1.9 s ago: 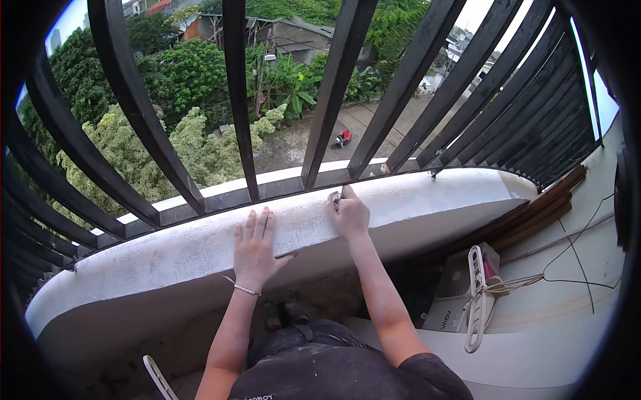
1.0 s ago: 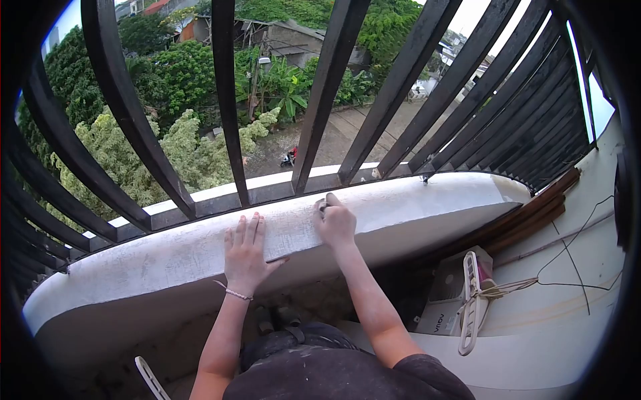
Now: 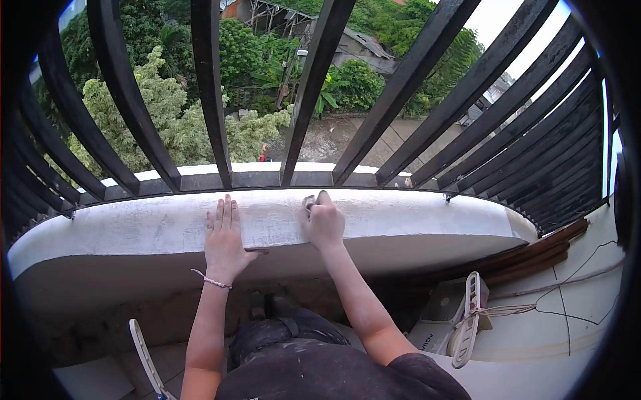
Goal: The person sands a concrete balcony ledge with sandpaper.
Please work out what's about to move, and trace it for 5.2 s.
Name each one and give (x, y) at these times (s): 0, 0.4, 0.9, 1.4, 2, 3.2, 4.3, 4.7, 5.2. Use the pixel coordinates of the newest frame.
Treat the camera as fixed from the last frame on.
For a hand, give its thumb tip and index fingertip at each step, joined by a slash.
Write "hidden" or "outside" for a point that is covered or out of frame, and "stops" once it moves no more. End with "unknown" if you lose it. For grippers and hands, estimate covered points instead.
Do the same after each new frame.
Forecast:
folded gray sandpaper: (309, 204) (335, 207) (303, 225) (295, 221) (289, 211) (292, 220) (296, 221) (299, 218) (292, 206)
left hand: (263, 252)/(231, 201) (240, 253)/(208, 201) (241, 253)/(209, 202) (240, 252)/(210, 202) (240, 253)/(213, 203) stops
right hand: (303, 206)/(310, 214) (327, 209)/(332, 213) (300, 230)/(306, 222) (292, 229)/(288, 212) (289, 221)/(285, 207) (292, 226)/(287, 212) (294, 229)/(288, 214) (295, 223)/(292, 213) (292, 215)/(286, 200)

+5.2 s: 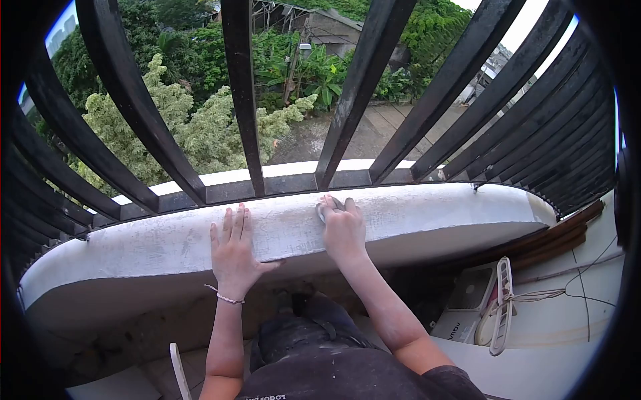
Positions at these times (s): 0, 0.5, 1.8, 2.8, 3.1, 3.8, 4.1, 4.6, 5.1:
folded gray sandpaper: (329, 208) (326, 203) (400, 211) (432, 226) (339, 211) (380, 203) (331, 205) (312, 210) (358, 220)
left hand: (278, 264)/(245, 212) (279, 263)/(244, 213) (327, 228)/(296, 196) (335, 240)/(331, 204) (261, 243)/(238, 214) (257, 240)/(239, 210) (251, 241)/(237, 214) (246, 243)/(241, 218) (295, 228)/(279, 199)
right hand: (329, 218)/(322, 202) (329, 214)/(323, 197) (397, 222)/(393, 205) (427, 235)/(424, 222) (332, 227)/(327, 207) (376, 215)/(369, 197) (337, 221)/(327, 198) (320, 226)/(308, 202) (352, 238)/(348, 218)

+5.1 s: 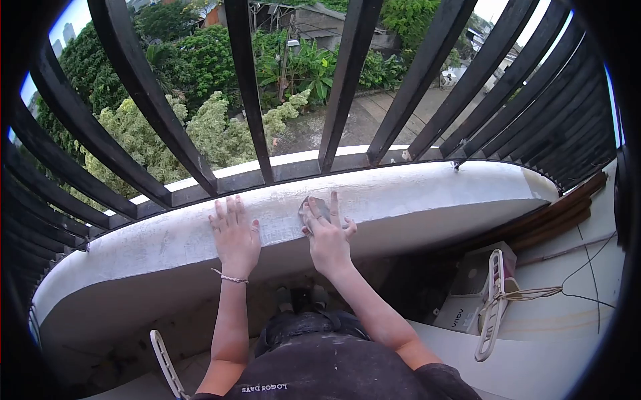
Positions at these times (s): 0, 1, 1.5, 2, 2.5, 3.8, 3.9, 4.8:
folded gray sandpaper: (314, 211) (327, 221) (341, 223) (347, 224) (354, 225) (379, 204) (363, 210) (385, 202)
left hand: (253, 223)/(236, 197) (283, 213)/(270, 188) (276, 214)/(263, 191) (271, 216)/(255, 193) (272, 216)/(254, 194) (299, 193)/(276, 183) (297, 194)/(275, 182) (304, 196)/(281, 180)
right hand: (308, 229)/(303, 209) (327, 239)/(319, 222) (345, 242)/(334, 221) (349, 240)/(338, 225) (361, 238)/(346, 225) (372, 216)/(373, 204) (362, 223)/(360, 209) (376, 216)/(380, 199)

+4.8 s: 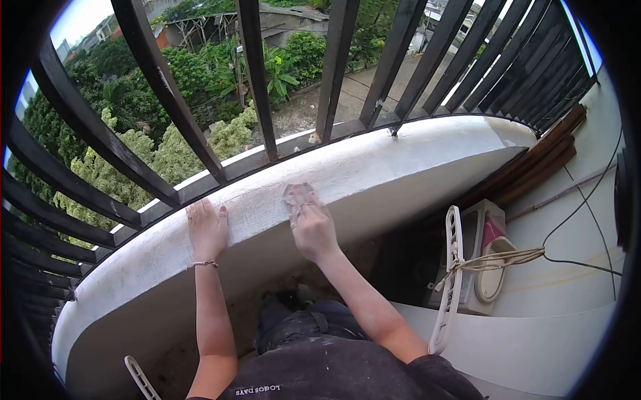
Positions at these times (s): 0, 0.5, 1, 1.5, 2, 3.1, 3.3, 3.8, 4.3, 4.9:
folded gray sandpaper: (298, 196) (291, 214) (294, 208) (249, 221) (255, 200) (265, 177) (332, 146) (322, 143) (329, 138) (295, 147)
left hand: (222, 209)/(202, 198) (226, 209)/(208, 198) (226, 209)/(208, 196) (225, 210)/(208, 197) (212, 221)/(195, 205) (207, 220)/(190, 204) (179, 233)/(162, 219) (174, 234)/(156, 221) (173, 234)/(156, 221) (167, 241)/(153, 222)
right hand: (291, 214)/(293, 194) (293, 229)/(289, 211) (296, 221)/(293, 209) (252, 239)/(252, 225) (256, 217)/(251, 201) (268, 185)/(268, 176) (322, 152)/(322, 155) (313, 149)/(317, 149) (321, 137)/(329, 141) (279, 147)/(289, 142)

